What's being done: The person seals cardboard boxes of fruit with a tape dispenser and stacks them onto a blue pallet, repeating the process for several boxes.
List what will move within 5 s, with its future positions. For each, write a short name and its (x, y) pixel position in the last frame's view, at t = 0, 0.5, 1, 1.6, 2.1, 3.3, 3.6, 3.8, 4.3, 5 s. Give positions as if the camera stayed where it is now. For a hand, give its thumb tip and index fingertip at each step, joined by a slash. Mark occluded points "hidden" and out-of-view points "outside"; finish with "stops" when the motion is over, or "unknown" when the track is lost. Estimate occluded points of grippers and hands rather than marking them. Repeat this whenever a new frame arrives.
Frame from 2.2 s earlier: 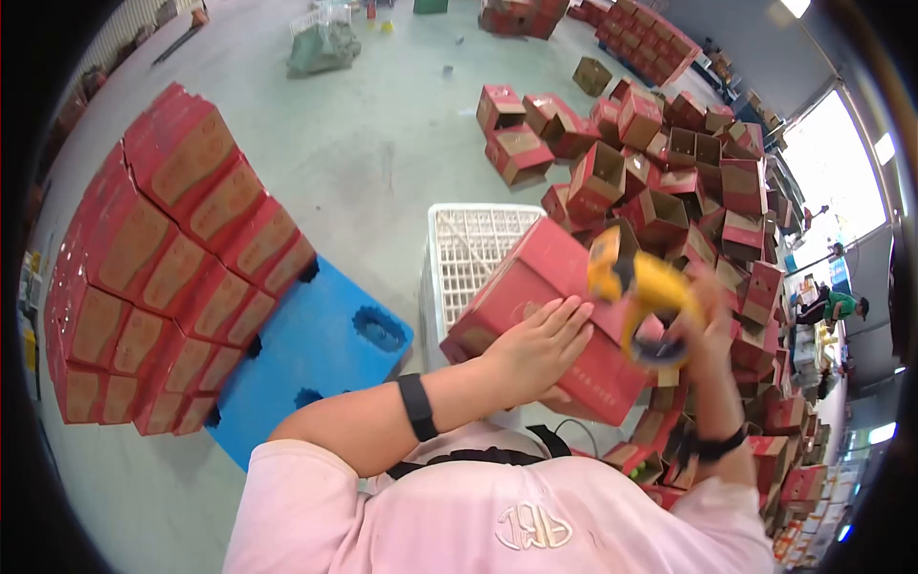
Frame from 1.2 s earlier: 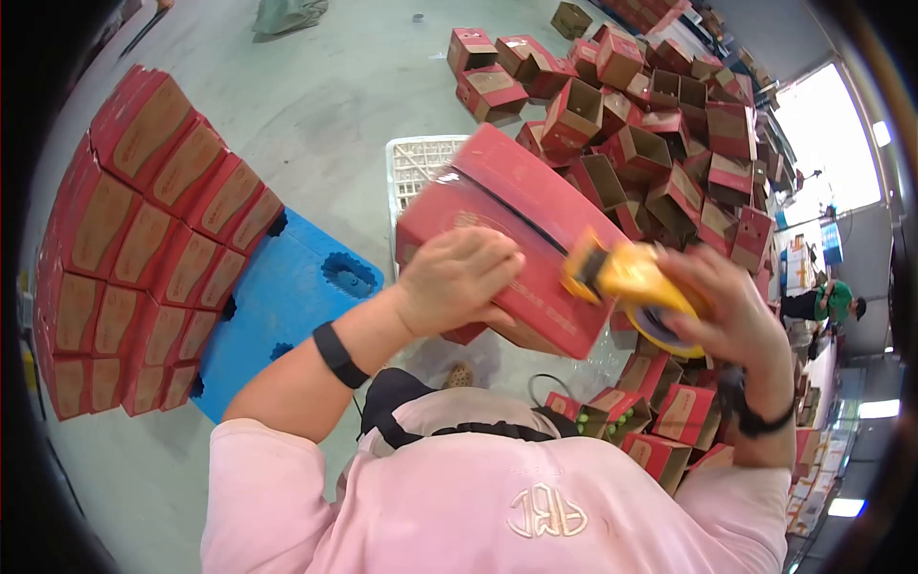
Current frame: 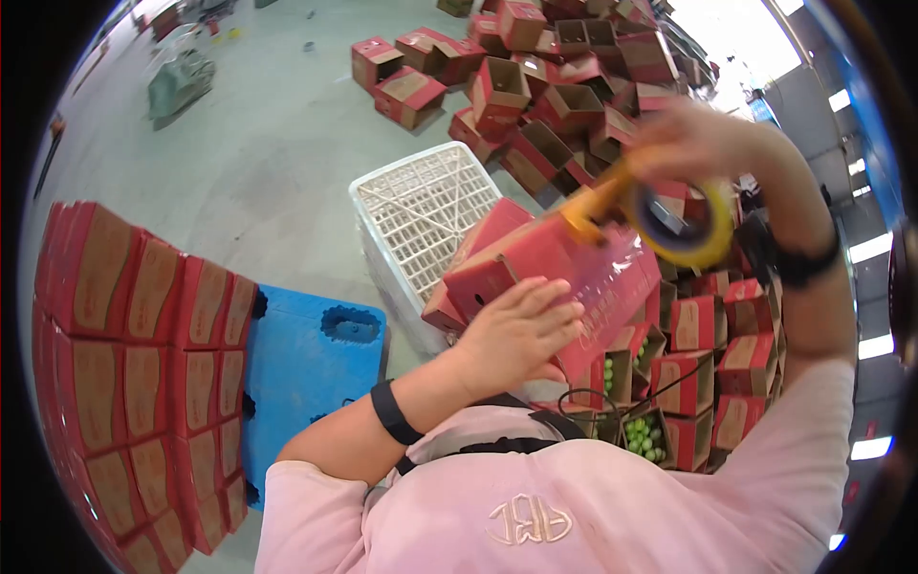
yellow tape dispenser: (657, 212) (637, 333) (639, 174) (512, 153) hidden (226, 555) (210, 538) (203, 508) (278, 530) (299, 500)
red cardboard fruit box: (559, 287) (563, 267) (524, 258) (519, 251) (508, 270) (305, 564) (272, 552) (232, 520) (317, 555) (311, 518)
red cardboard fruit box: (480, 251) (480, 251) (517, 352) hidden hidden hidden hidden hidden (242, 537) (246, 525)
left hand: (561, 379)/(580, 331) (517, 316)/(493, 255) (439, 316)/(432, 292) (437, 329)/(447, 309) (435, 381)/(451, 340) outside outside/(233, 572) (227, 570)/(228, 556) outside (253, 544)/(256, 537)
right hand: (647, 180)/(643, 181) (663, 320)/(646, 316) (636, 191)/(609, 184) (466, 208)/(450, 221) (415, 327)/(402, 341) (207, 555)/(207, 553) (197, 537)/(196, 533) (209, 516)/(206, 510) (285, 538)/(285, 536) (303, 508)/(307, 505)

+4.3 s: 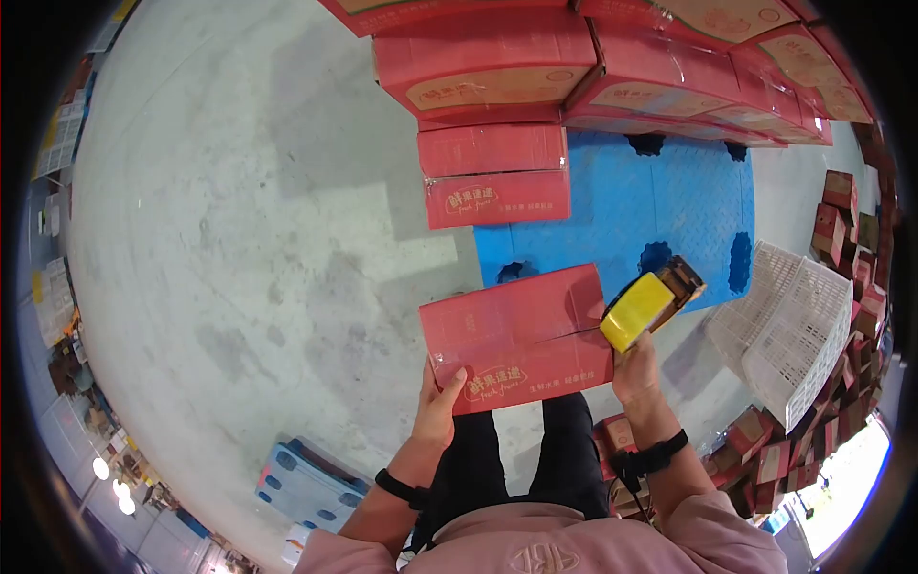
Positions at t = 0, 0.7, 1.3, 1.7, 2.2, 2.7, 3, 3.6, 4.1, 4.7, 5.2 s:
yellow tape dispenser: (650, 303) (609, 277) (599, 265) (620, 449) (556, 533) (523, 519) (540, 507) (653, 534) (797, 502) (858, 445) (861, 426)
red cardboard fruit box: (516, 339) (511, 272) (500, 267) (495, 248) stops
red cardboard fruit box: (495, 175) (498, 172) (524, 169) stops
red cardboard fruit box: hidden hidden hidden (637, 444) (637, 444) (634, 444) (644, 435) (793, 475) (834, 401) (825, 394) (823, 395)
left hand: (461, 370)/(447, 341) (447, 194)/(443, 187) (455, 252)/(463, 255) (551, 389)/(547, 365) (639, 455)/(647, 443) (656, 451)/(654, 449) (658, 447)/(657, 442) (814, 503)/(818, 489) (839, 439)/(839, 432) (837, 430)/(843, 422) (849, 402)/(859, 389)
right hand: (635, 319)/(619, 308) (606, 290)/(591, 285) (599, 283)/(585, 282) (616, 470)/(612, 460) (548, 544)/(546, 540) (522, 530)/(517, 526) (540, 519)/(535, 514) (646, 543)/(645, 540) (791, 509)/(794, 505) (852, 453)/(856, 452) (853, 437)/(856, 434)

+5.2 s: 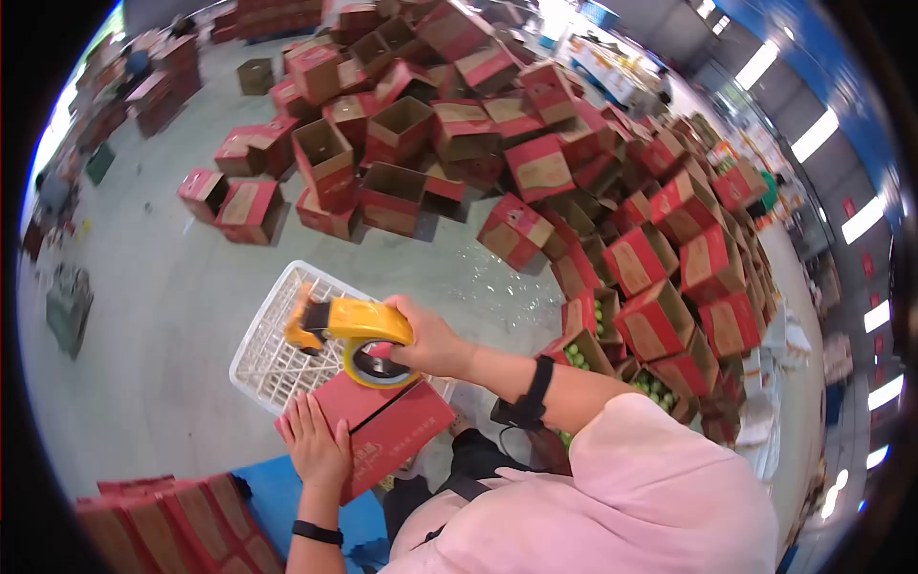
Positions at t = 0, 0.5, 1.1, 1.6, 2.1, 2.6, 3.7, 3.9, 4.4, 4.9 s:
yellow tape dispenser: (354, 337) (373, 381) (238, 461) (298, 475) (434, 375) (278, 390) (590, 474) (612, 533) (590, 572) (543, 572)
red cardboard fruit box: (370, 423) (363, 414) (350, 433) (355, 438) (357, 428) (370, 454) (455, 489) stops
left hand: (340, 425)/(308, 398) (315, 430)/(279, 424) (410, 447)/(353, 423) (411, 452)/(370, 433) (351, 462)/(312, 457) (436, 493)/(400, 459) (566, 445)/(564, 430) (602, 471)/(595, 463) (638, 442)/(634, 427) (627, 418)/(624, 413)
right hand: (386, 357)/(380, 314) (416, 386)/(395, 350) (216, 473)/(210, 449) (309, 468)/(275, 460) (441, 379)/(414, 365) (252, 400)/(253, 380) (599, 485)/(598, 483) (614, 547)/(612, 546) outside outside

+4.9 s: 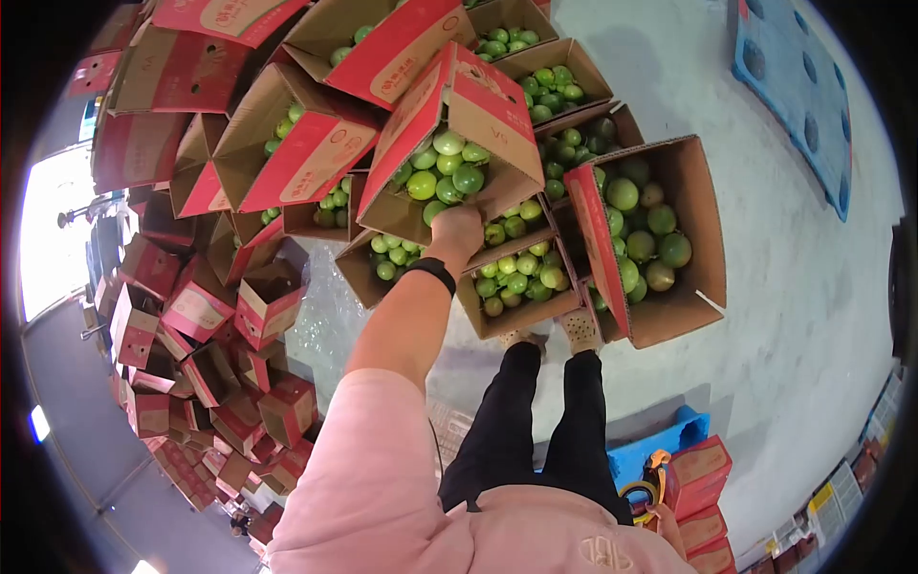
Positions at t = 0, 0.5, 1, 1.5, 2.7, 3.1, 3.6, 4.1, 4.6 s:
yellow tape dispenser: (645, 491) (658, 453) (653, 467) (634, 477) outside outside outside outside outside
red cardboard fruit box: (450, 151) (367, 160) (419, 138) (401, 140) outside outside outside outside outside
left hand: (480, 226)/(471, 224) (395, 231)/(369, 215) (407, 210)/(385, 207) (418, 232)/(399, 227) outside outside outside outside outside
right hand: (661, 505)/(656, 502) (674, 474)/(673, 466) (663, 484)/(664, 475) (643, 496)/(643, 490) outside outside outside outside outside

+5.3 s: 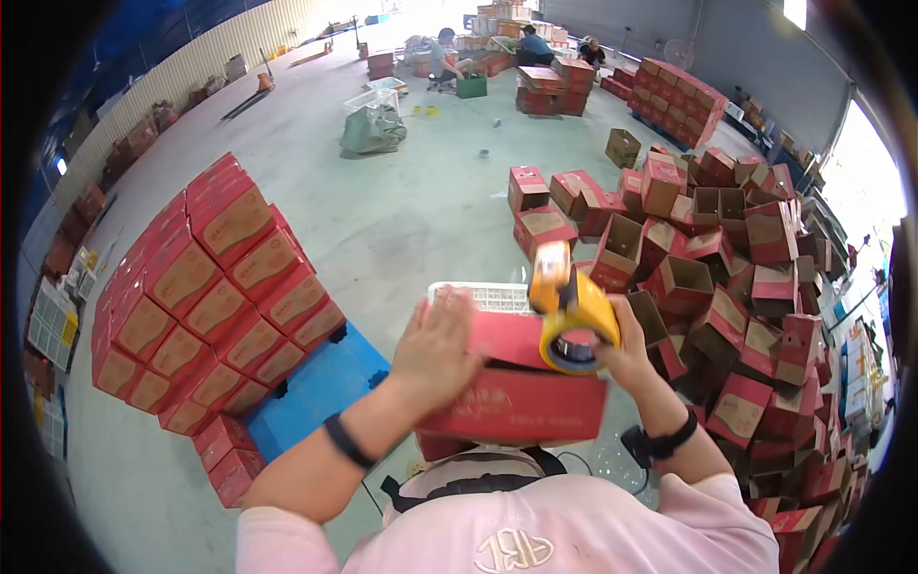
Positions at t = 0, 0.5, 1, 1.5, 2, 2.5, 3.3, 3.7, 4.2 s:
yellow tape dispenser: (571, 311) (561, 360) (562, 336) (390, 319) (502, 347) (614, 409) (500, 302) (580, 456) (634, 315)
red cardboard fruit box: (509, 376) (509, 387) (499, 369) (492, 373) (500, 376) (508, 361) (501, 400) (509, 383) (523, 386)
left hand: (484, 351)/(471, 305) (446, 359)/(428, 336) (506, 432)/(508, 360) (508, 424)/(507, 365) (502, 432)/(500, 390) (447, 349)/(441, 314) (465, 462)/(487, 424) (467, 455)/(488, 412) (434, 418)/(425, 398)
right hand: (592, 340)/(595, 305) (590, 391)/(598, 349) (588, 334)/(597, 293) (367, 330)/(380, 309) (530, 352)/(506, 307) (596, 413)/(596, 393) (490, 302)/(488, 290) (592, 451)/(597, 427) (632, 338)/(613, 326)

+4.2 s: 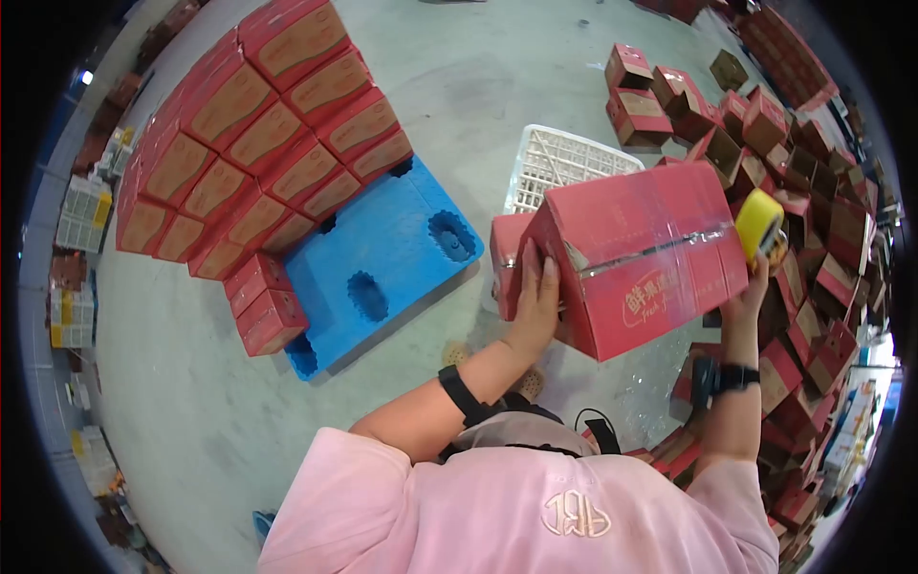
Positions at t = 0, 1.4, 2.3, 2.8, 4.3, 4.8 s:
yellow tape dispenser: (760, 230) (701, 261) (669, 303) (578, 235) (307, 242) (377, 279)
red cardboard fruit box: (509, 261) (509, 261) (597, 275) (451, 258) (298, 247) (298, 247)
red cardboard fruit box: (638, 258) (566, 188) (500, 249) (406, 285) (306, 290) (308, 292)
left hand: (550, 267)/(533, 241) (482, 136)/(493, 157) (469, 198)/(486, 213) (355, 262)/(376, 264) (283, 314)/(301, 309) (263, 335)/(270, 330)
right hand: (753, 252)/(737, 231) (694, 271)/(689, 265) (658, 313)/(640, 300) (571, 249)/(550, 248) (310, 247)/(312, 253) (377, 283)/(380, 291)

